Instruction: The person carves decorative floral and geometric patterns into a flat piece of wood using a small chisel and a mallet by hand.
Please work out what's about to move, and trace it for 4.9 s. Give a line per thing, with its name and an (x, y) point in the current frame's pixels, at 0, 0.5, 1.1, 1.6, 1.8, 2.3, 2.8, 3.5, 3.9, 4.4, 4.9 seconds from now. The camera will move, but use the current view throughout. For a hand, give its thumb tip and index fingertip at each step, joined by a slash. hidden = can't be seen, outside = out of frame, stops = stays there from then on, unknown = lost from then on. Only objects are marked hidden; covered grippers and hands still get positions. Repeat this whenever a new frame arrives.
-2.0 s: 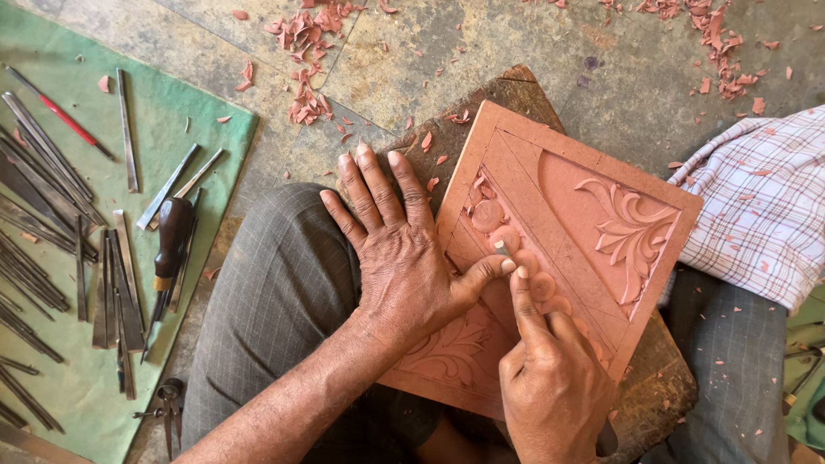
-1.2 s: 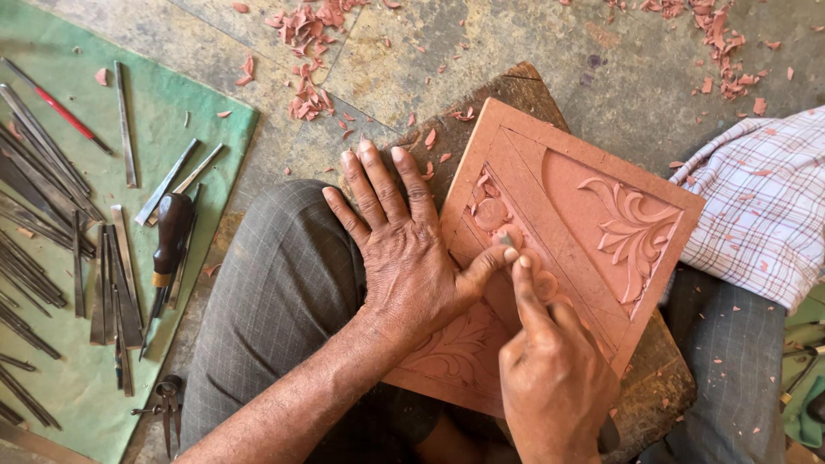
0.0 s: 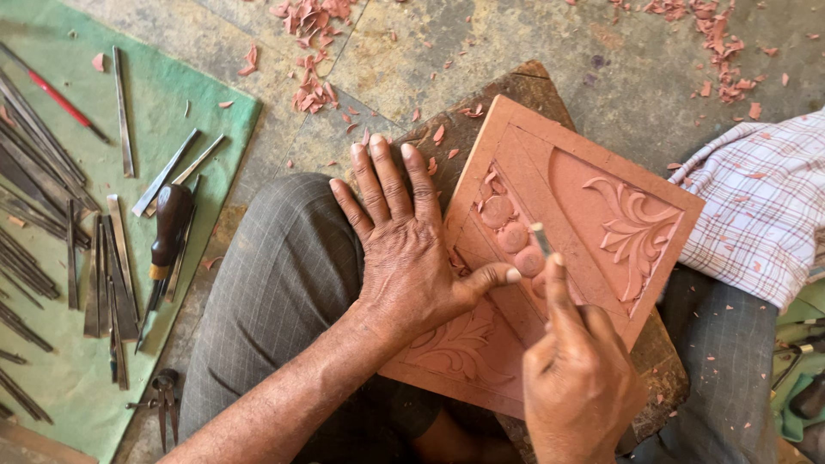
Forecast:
small chisel with black handle and brass ferrule: (543, 242) (509, 250) (509, 240) (510, 247) (509, 249) (509, 248) (509, 244) (515, 253) (507, 248) (508, 246) (510, 241)
left hand: (516, 274)/(403, 150) (511, 257)/(399, 150) (502, 243)/(398, 150) (503, 250)/(401, 152) (513, 256)/(402, 152) (510, 254)/(403, 154) (500, 244)/(399, 152) (507, 261)/(397, 154) (502, 255)/(398, 153) (494, 249)/(396, 150) (499, 245)/(397, 147)
right hand: (562, 324)/(557, 256) (548, 327)/(525, 268) (539, 329)/(524, 259) (537, 340)/(527, 272) (546, 334)/(525, 266) (541, 340)/(522, 267) (536, 334)/(523, 264) (546, 341)/(527, 265) (540, 339)/(521, 262) (534, 338)/(522, 268) (541, 319)/(525, 256)

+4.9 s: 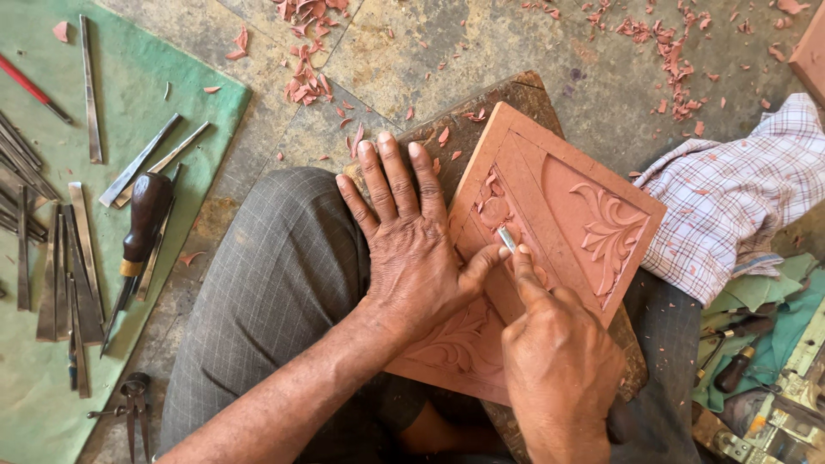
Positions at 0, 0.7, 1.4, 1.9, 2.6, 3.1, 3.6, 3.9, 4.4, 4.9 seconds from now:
small chisel with black handle and brass ferrule: (508, 240) (507, 244) (547, 220) (508, 242) (584, 213) (552, 284) (545, 277) (535, 294) (535, 284) (558, 270)
left hand: (502, 244)/(408, 147) (499, 249)/(410, 154) (504, 253)/(411, 148) (508, 249)/(411, 147) (511, 251)/(414, 147) (505, 248)/(416, 143) (500, 251)/(419, 141) (489, 252)/(427, 142) (508, 267)/(420, 137) (499, 222)/(400, 124)
right hand: (536, 311)/(522, 254) (531, 327)/(521, 256) (563, 311)/(566, 234) (535, 321)/(522, 257) (610, 284)/(603, 213) (550, 301)/(537, 298) (547, 299)/(531, 277) (535, 318)/(520, 293) (522, 324)/(532, 275) (550, 321)/(565, 282)

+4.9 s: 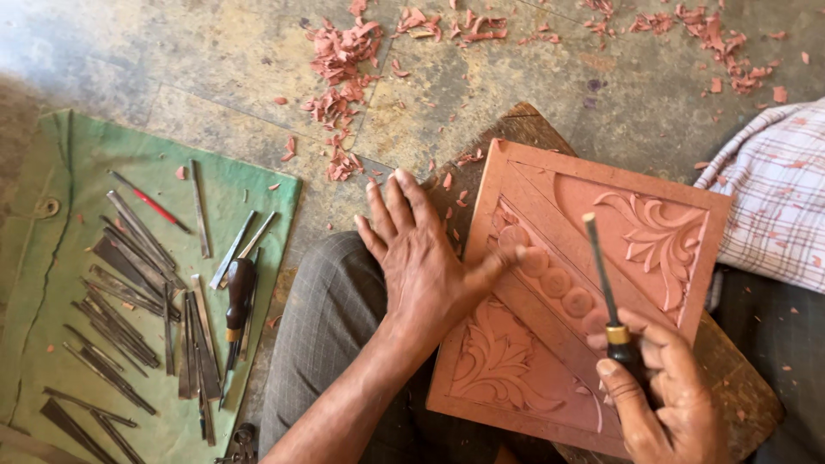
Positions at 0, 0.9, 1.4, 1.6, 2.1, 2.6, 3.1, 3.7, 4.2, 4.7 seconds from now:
small chisel with black handle and brass ferrule: (610, 303) (549, 304) (547, 307) (543, 307) (570, 281) (544, 314) stops
left hand: (513, 258)/(397, 188) (521, 286)/(389, 188) (517, 280)/(391, 187) (515, 280)/(390, 187) (502, 256)/(386, 183) (523, 284)/(393, 185) (519, 274)/(392, 182) (520, 289)/(391, 184) (521, 286)/(391, 184) (520, 280)/(390, 184)
right hand: (611, 366)/(624, 317) (575, 344)/(580, 317) (569, 347)/(572, 323) (563, 346)/(570, 326) (587, 328)/(596, 308) (563, 354)/(570, 332) (547, 354)/(557, 330) (561, 362)/(566, 342) (564, 364)/(569, 344) (562, 356)/(566, 338)

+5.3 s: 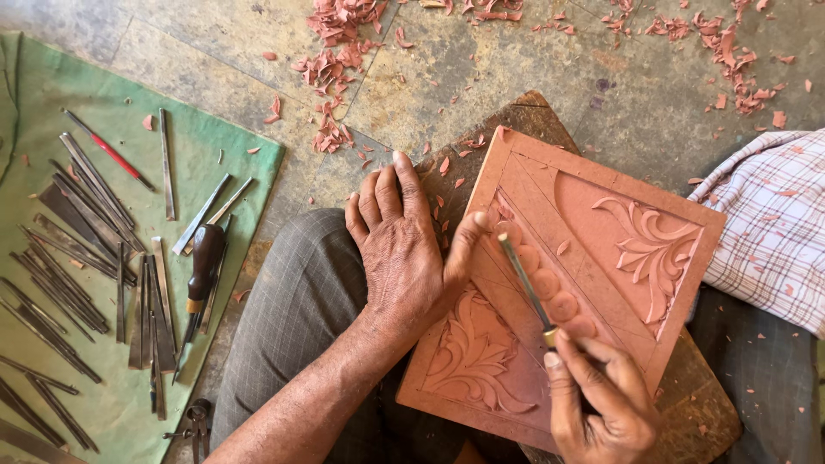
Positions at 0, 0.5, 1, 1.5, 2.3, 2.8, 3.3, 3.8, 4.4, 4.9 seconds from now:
small chisel with black handle and brass ferrule: (539, 309) (535, 312) (557, 281) (534, 314) (522, 309) (522, 322) (511, 321) (549, 282) (519, 325) (528, 311)
left hand: (495, 223)/(396, 150) (520, 281)/(394, 158) (518, 261)/(393, 158) (521, 287)/(395, 157) (515, 276)/(393, 155) (510, 277)/(390, 158) (509, 283)/(388, 155) (509, 271)/(386, 155) (510, 292)/(390, 155) (513, 275)/(391, 152)
right hand: (554, 353)/(563, 332) (547, 359)/(555, 339) (564, 338)/(578, 315) (540, 363)/(552, 341) (526, 362)/(534, 334) (525, 373)/(535, 348) (509, 368)/(522, 349) (546, 341)/(563, 315) (523, 378)/(530, 352) (531, 361)/(539, 333)

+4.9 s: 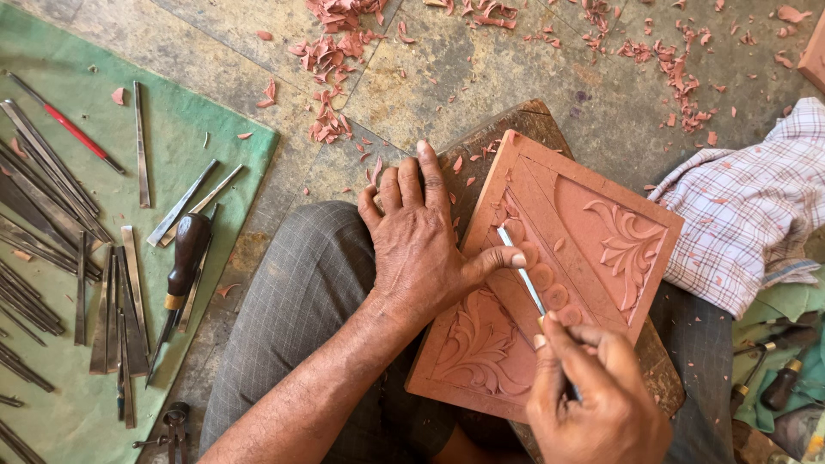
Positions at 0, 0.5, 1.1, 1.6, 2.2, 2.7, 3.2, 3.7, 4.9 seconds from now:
small chisel with black handle and brass ferrule: (536, 299) (526, 310) (523, 309) (526, 301) (522, 311) (524, 310) (543, 280) (523, 309) (558, 306)
left hand: (527, 267)/(415, 148) (531, 289)/(424, 145) (532, 277)/(430, 147) (535, 265)/(431, 144) (529, 281)/(432, 144) (530, 278)/(431, 144) (532, 264)/(429, 140) (528, 281)/(431, 144) (517, 235)/(431, 149)
right hand: (541, 343)/(547, 318) (526, 352)/(544, 330) (521, 350)/(537, 333) (523, 340)/(542, 318) (518, 355)/(534, 334) (519, 349)/(536, 330) (538, 329)/(559, 307) (522, 351)/(539, 331) (555, 354)/(577, 330)

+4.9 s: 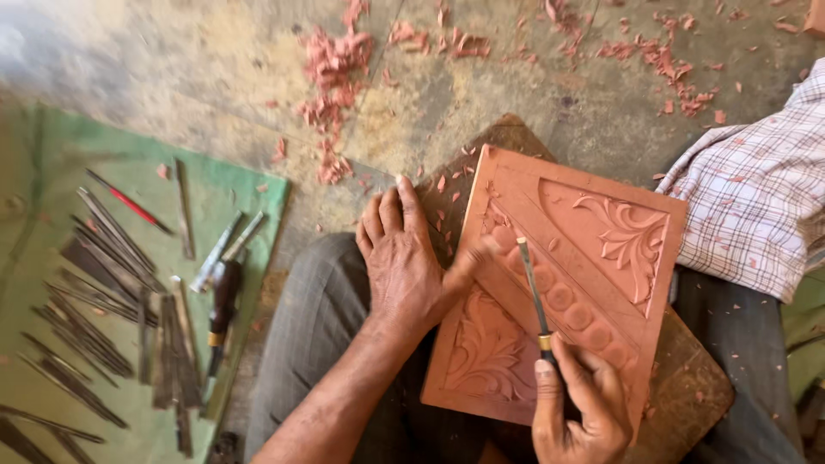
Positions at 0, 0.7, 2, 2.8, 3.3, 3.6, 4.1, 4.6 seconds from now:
small chisel with black handle and brass ferrule: (539, 313) (520, 316) (530, 294) (515, 316) (519, 312) (525, 301) (533, 297) (550, 259)
left hand: (489, 247)/(397, 177) (511, 283)/(395, 171) (512, 270)/(389, 172) (513, 286)/(398, 170) (514, 278)/(397, 171) (515, 267)/(393, 168) (516, 267)/(393, 169) (512, 273)/(394, 168)
right hand: (541, 362)/(558, 336) (523, 364)/(533, 341) (554, 337)/(555, 310) (518, 360)/(529, 338) (522, 351)/(534, 331) (537, 340)/(542, 315) (546, 343)/(551, 316) (588, 294)/(577, 273)

